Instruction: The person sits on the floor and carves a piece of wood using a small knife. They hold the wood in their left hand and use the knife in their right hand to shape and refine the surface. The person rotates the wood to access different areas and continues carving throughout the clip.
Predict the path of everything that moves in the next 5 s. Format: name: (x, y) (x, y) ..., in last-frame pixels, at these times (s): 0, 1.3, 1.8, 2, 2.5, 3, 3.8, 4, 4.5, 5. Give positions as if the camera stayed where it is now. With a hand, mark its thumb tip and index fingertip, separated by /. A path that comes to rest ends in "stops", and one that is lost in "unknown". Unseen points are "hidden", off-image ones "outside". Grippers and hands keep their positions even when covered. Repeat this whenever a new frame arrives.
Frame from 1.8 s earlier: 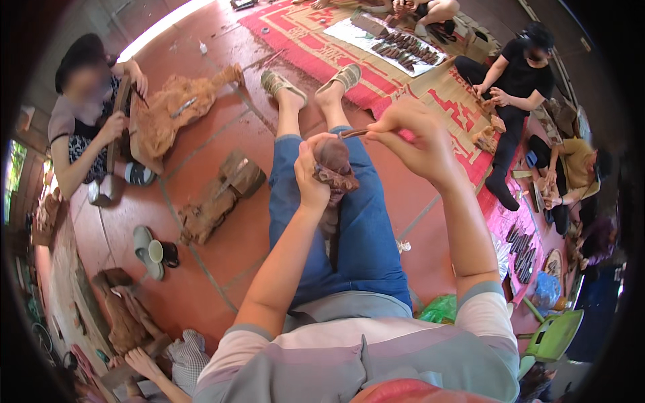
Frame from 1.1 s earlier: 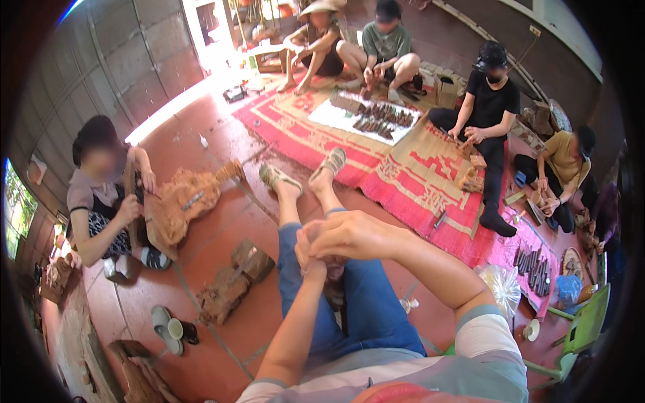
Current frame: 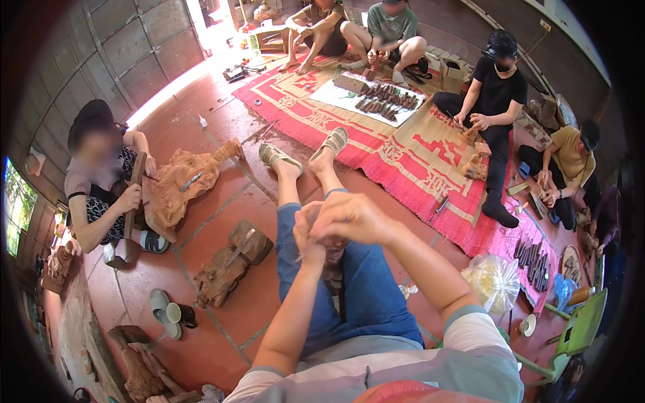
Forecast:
dark carved wooden figurine: (334, 247) (329, 230) (332, 237) (331, 238) (327, 235) (330, 237) (330, 234) (332, 234) (328, 237) (320, 240)
small thin carving knife: (305, 252) (329, 214) (320, 228) (316, 235) (320, 222) (326, 214) (325, 206) (320, 222) (370, 216) (324, 232)
right hand: (329, 221)/(325, 217) (348, 205)/(345, 200) (333, 221)/(329, 217) (333, 220)/(331, 213) (331, 218)/(329, 212) (333, 212)/(331, 208) (325, 202)/(323, 199) (333, 205)/(330, 202) (384, 214)/(380, 210) (336, 228)/(335, 223)

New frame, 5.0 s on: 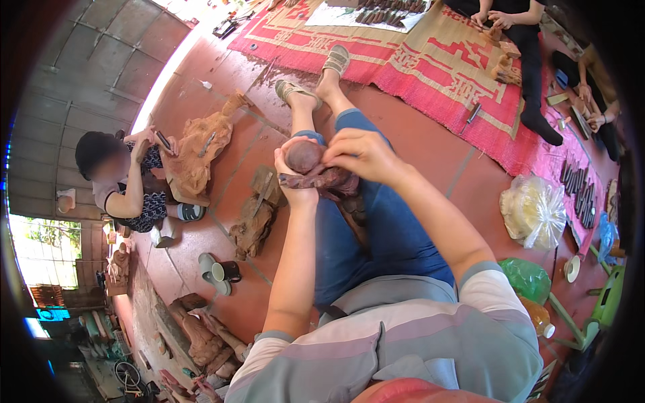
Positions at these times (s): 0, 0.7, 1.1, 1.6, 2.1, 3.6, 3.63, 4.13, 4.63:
small thin carving knife: (317, 169) (325, 149) (327, 168) (369, 124) (399, 153) (402, 160) (404, 160) (386, 156) (315, 178)
left hand: (274, 151)/(301, 139) (270, 155)/(296, 144) (273, 156)/(299, 144) (272, 158)/(302, 144) (335, 169)/(291, 145) (306, 154)/(302, 140) (306, 157)/(300, 140) (305, 169)/(311, 156) (289, 178)/(288, 153)
right hand: (331, 162)/(328, 156) (339, 152)/(336, 147) (347, 152)/(346, 149) (382, 123)/(380, 122) (410, 156)/(408, 152) (412, 164)/(402, 159) (414, 165)/(404, 160) (394, 167)/(393, 158) (325, 185)/(323, 180)

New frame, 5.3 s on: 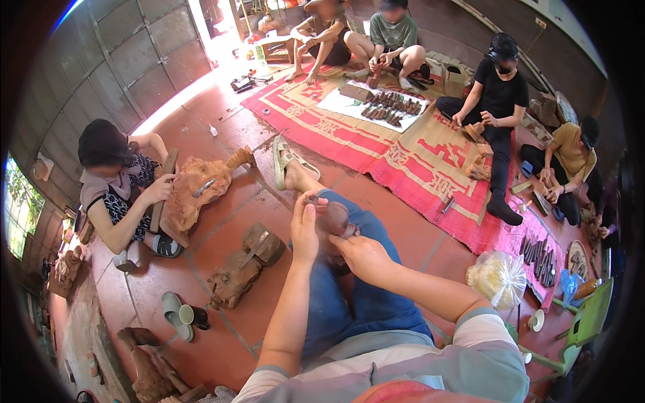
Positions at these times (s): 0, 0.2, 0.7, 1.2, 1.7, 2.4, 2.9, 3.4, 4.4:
small thin carving knife: hidden hidden hidden hidden hidden (333, 276) (317, 226) (318, 231) (320, 235)
left hand: (308, 204)/(314, 192) (305, 204)/(311, 191) (304, 204)/(313, 191) (308, 201)/(318, 189) (308, 203)/(316, 190) (295, 209)/(316, 195) (291, 215)/(313, 201) stops
right hand: (341, 252)/(333, 239) (337, 248)/(329, 235) (335, 247)/(327, 234) (341, 246)/(330, 231) (344, 250)/(333, 237) (350, 282)/(335, 271) (332, 253)/(325, 235) (331, 251)/(326, 236) (333, 260)/(325, 239)

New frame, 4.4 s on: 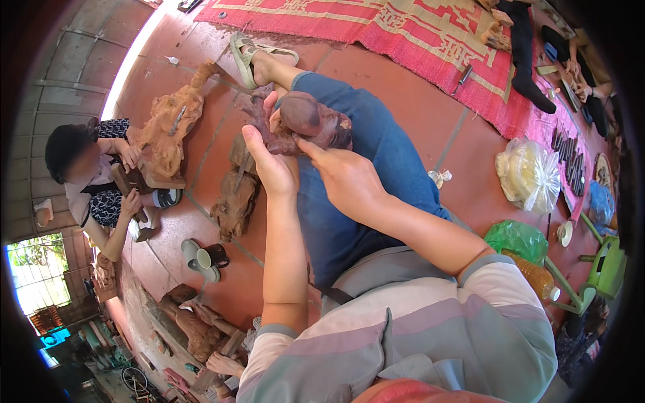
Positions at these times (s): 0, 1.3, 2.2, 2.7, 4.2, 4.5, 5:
dark carved wooden figurine: (304, 125) (307, 120) (312, 128) (307, 126) (317, 124) (319, 124) (312, 125)
small thin carving knife: (295, 138) (293, 126) (363, 75) (328, 125) (403, 125) (398, 131) (376, 109)
left hand: (242, 126)/(274, 94) (250, 119)/(282, 90) (245, 122)/(284, 94) (242, 123)/(280, 97) (348, 140)/(273, 126) (346, 142)/(276, 114) (326, 142)/(287, 101)
right hand: (321, 167)/(303, 142) (334, 149)/(303, 133) (373, 74)/(370, 70) (337, 95)/(339, 93) (408, 134)/(405, 120) (406, 142)/(400, 129) (383, 121)/(379, 109)

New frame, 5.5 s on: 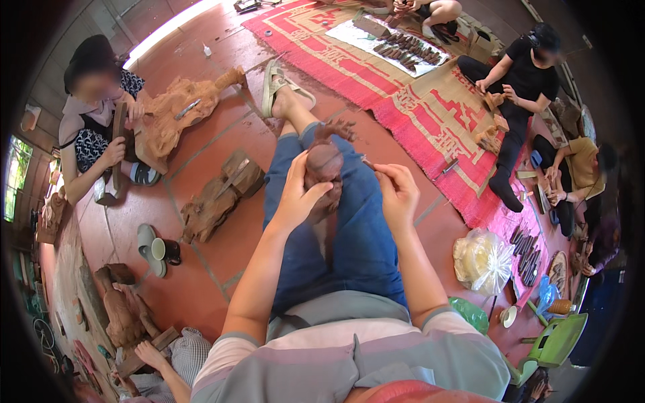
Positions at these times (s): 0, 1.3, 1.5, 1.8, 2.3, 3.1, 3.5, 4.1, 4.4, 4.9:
dark carved wooden figurine: (324, 171) (322, 169) (324, 172) (325, 168) (324, 169) (330, 163) stops
small thin carving knife: (369, 164) (370, 138) (331, 140) (340, 147) (354, 133) (328, 133) (367, 112) (369, 121) (369, 121) (366, 133)
left hand: (328, 185)/(314, 153) (326, 167)/(287, 125) (332, 168)/(292, 125) (333, 171)/(297, 124) (334, 175)/(303, 134) (346, 173)/(315, 132) (349, 171)/(319, 129) (348, 172)/(318, 130) (343, 172)/(315, 130) (344, 176)/(317, 133)
right hand: (373, 176)/(375, 166) (378, 143)/(379, 143) (330, 154)/(332, 149) (341, 151)/(341, 148) (363, 135)/(365, 136) (354, 122)/(346, 118) (372, 106)/(368, 105) (381, 118)/(379, 117) (380, 120)/(382, 114) (382, 138)/(378, 131)

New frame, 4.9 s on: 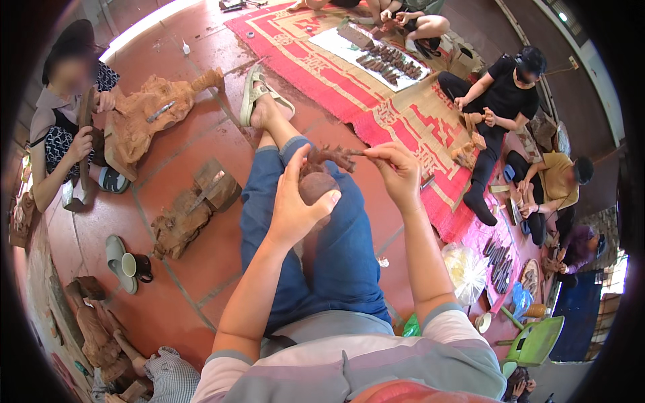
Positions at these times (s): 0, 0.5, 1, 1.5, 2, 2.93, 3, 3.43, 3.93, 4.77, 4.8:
dark carved wooden figurine: (319, 184) (311, 184) (314, 183) (309, 188) (310, 188) (309, 185) (311, 187) (314, 184) (317, 183) (309, 202) (310, 201)
small thin carving knife: (356, 153) (332, 153) (369, 152) (338, 161) (361, 158) (334, 159) (335, 158) (378, 137) (357, 157) (382, 206) (382, 203)
left hand: (332, 198)/(304, 149) (329, 193)/(304, 148) (329, 191)/(303, 148) (323, 193)/(300, 151) (319, 194)/(296, 149) (322, 190)/(299, 148) (323, 191)/(300, 149) (329, 191)/(304, 147) (329, 190)/(304, 148) (302, 206)/(296, 170) (301, 207)/(296, 170)
right hand: (372, 159)/(370, 152) (364, 162)/(359, 150) (381, 165)/(378, 157) (362, 162)/(358, 155) (377, 154)/(377, 147) (374, 155)/(372, 150) (365, 159)/(362, 155) (390, 151)/(385, 141) (377, 161)/(372, 154) (389, 216)/(387, 206) (390, 214)/(387, 204)

